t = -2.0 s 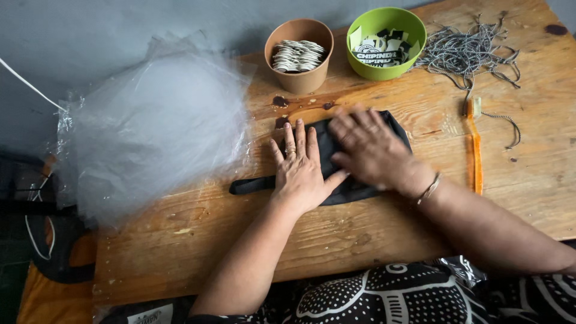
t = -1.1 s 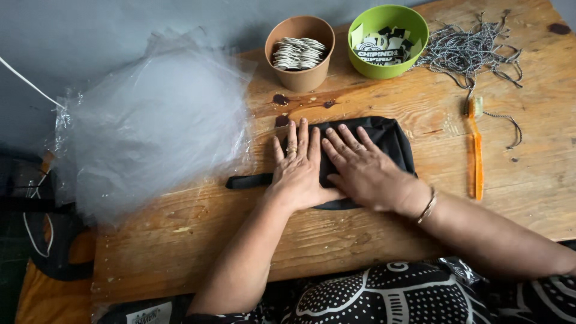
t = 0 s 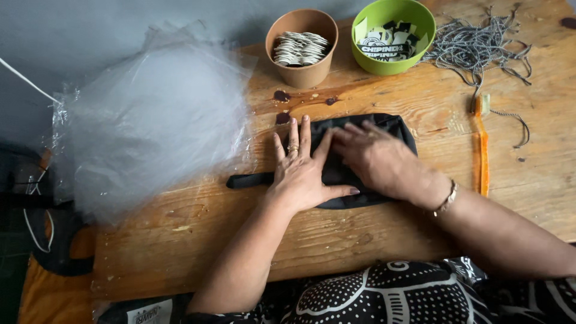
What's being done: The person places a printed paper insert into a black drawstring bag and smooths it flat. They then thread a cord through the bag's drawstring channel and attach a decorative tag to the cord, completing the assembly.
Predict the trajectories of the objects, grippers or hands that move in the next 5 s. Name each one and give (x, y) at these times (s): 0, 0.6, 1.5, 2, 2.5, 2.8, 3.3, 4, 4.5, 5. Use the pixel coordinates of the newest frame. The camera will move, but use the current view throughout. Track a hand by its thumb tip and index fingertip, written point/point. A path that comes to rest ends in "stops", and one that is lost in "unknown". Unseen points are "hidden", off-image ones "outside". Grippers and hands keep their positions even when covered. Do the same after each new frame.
black pouch with white Shanks print: (351, 161) (356, 157) (357, 148) (360, 164) (361, 177) stops
left hand: (357, 193)/(329, 131) (369, 208)/(333, 132) (348, 195)/(343, 147) (319, 154)/(313, 133) (324, 155)/(314, 130) (317, 143)/(312, 139) (315, 140)/(312, 139) (314, 136)/(301, 137) (305, 136)/(303, 134) (309, 135)/(307, 133)
right hand: (347, 159)/(336, 149) (335, 169)/(335, 124) (366, 179)/(361, 170) (390, 129)/(387, 118) (356, 135)/(361, 134) (329, 174)/(322, 145) (370, 137)/(385, 107) (358, 128)/(365, 127) (360, 129)/(367, 124) (351, 135)/(355, 131)

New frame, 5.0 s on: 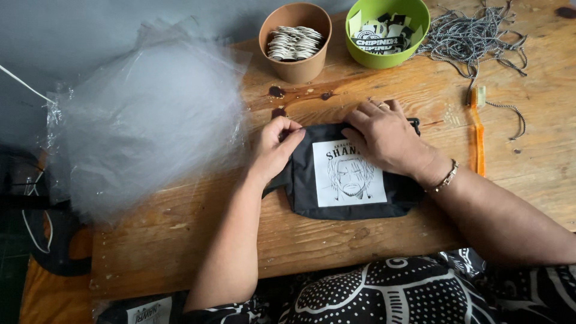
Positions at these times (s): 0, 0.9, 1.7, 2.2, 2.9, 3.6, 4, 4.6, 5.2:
black pouch with white Shanks print: (353, 170) (355, 171) (355, 177) (355, 173) (352, 155) (345, 152) (339, 151) stops
left hand: (304, 131)/(303, 129) (311, 136)/(310, 130) (319, 144)/(315, 137) (312, 135)/(311, 132) (303, 128)/(297, 113) (358, 158)/(331, 123) (350, 159)/(335, 124) (350, 160)/(328, 118) (337, 150)/(321, 110)
right hand: (346, 130)/(350, 126) (346, 138)/(347, 125) (335, 146)/(339, 134) (345, 130)/(352, 124) (321, 164)/(341, 117) (337, 164)/(345, 115) (344, 168)/(339, 122) (336, 177)/(338, 128) (304, 213)/(312, 158)

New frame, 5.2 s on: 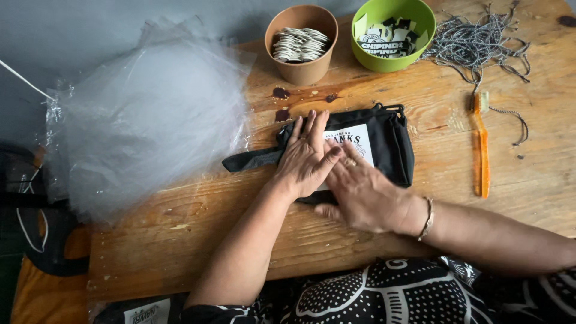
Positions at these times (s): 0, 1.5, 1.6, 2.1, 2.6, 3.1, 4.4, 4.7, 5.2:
black pouch with white Shanks print: (347, 154) (347, 154) (347, 154) (347, 154) (347, 154) (345, 153) (373, 175) (377, 169) (380, 171)
left hand: (342, 152)/(326, 112) (351, 156)/(331, 120) (351, 157)/(332, 119) (351, 156)/(332, 121) (351, 155)/(337, 121) (350, 155)/(337, 123) (341, 138)/(330, 123) (326, 149)/(311, 150) (320, 161)/(313, 157)
right hand: (308, 214)/(316, 160) (343, 167)/(355, 127) (334, 179)/(341, 138) (354, 159)/(365, 137) (359, 151)/(361, 137) (356, 131)/(356, 118) (338, 148)/(342, 126) (343, 139)/(351, 124) (348, 133)/(353, 126)

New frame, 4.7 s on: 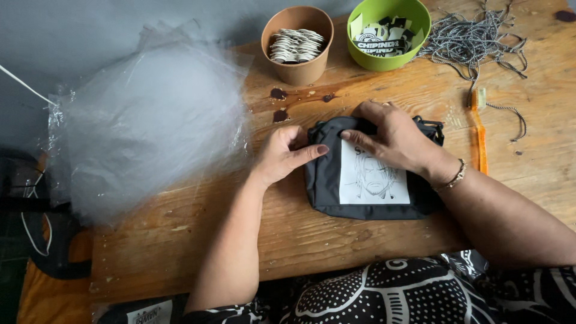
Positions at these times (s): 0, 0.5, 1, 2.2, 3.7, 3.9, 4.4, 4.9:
black pouch with white Shanks print: (373, 168) (377, 169) (378, 164) (375, 166) (376, 179) (375, 177) (366, 170) (360, 167)
left hand: (324, 149)/(309, 150) (318, 161)/(311, 157) (311, 142)/(315, 138) (326, 146)/(327, 142) (344, 149)/(337, 140) (344, 147)/(337, 136) (333, 145)/(325, 132) (323, 140)/(298, 133)
right hand: (340, 139)/(348, 123) (345, 133)/(350, 125) (351, 123)/(357, 124) (345, 131)/(354, 120) (355, 163)/(345, 142) (350, 165)/(348, 141) (345, 146)/(345, 130) (336, 139)/(340, 123)

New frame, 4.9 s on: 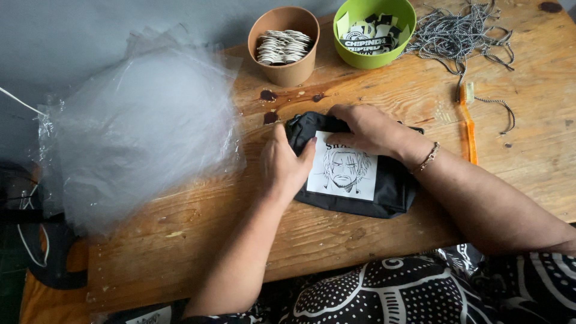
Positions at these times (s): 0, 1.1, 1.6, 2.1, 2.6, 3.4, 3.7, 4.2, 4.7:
black pouch with white Shanks print: (351, 166) (332, 150) (327, 147) stops
left hand: (313, 140)/(289, 134) (333, 156)/(309, 125) (323, 151)/(306, 122) (327, 151)/(317, 117) (332, 144)/(322, 127) (357, 146)/(344, 111) (351, 152)/(343, 111) (353, 152)/(341, 108) (355, 157)/(340, 112)
right hand: (327, 139)/(330, 123) (330, 170)/(330, 129) (318, 165)/(338, 117) (326, 168)/(342, 116) (334, 169)/(342, 119) (359, 149)/(344, 117) (337, 151)/(350, 112) (336, 155)/(351, 112) (331, 156)/(347, 113)

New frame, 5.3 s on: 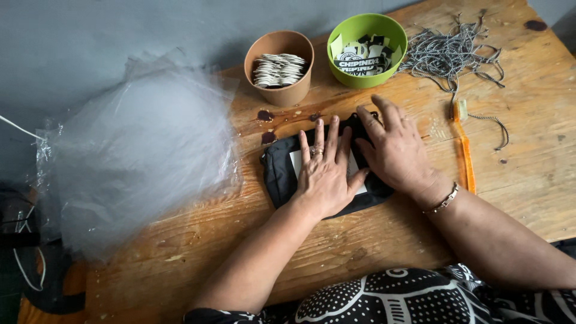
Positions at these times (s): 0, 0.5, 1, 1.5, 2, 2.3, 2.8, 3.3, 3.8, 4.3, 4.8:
black pouch with white Shanks print: (328, 168) (328, 168) (333, 180) stops
white decorative die-cut tag: hidden hidden hidden hidden hidden hidden hidden hidden (277, 49) (341, 130) (351, 146)
left hand: (368, 172)/(347, 130) (356, 170)/(344, 130) (359, 182)/(346, 139) (365, 164)/(349, 133) (361, 173)/(349, 133) (360, 171)/(350, 133) (362, 173)/(351, 135) (364, 170)/(350, 132) (364, 172)/(350, 133) (353, 164)/(354, 140) (343, 150)/(341, 150)
right hand: (360, 142)/(359, 109) (354, 147)/(349, 117) (357, 151)/(353, 127) (358, 149)/(356, 128) (357, 151)/(355, 129) (357, 150)/(354, 129) (335, 101)/(330, 91) (301, 58)/(295, 60) (289, 41)/(288, 42) (356, 103)/(355, 99) (360, 125)/(358, 118)

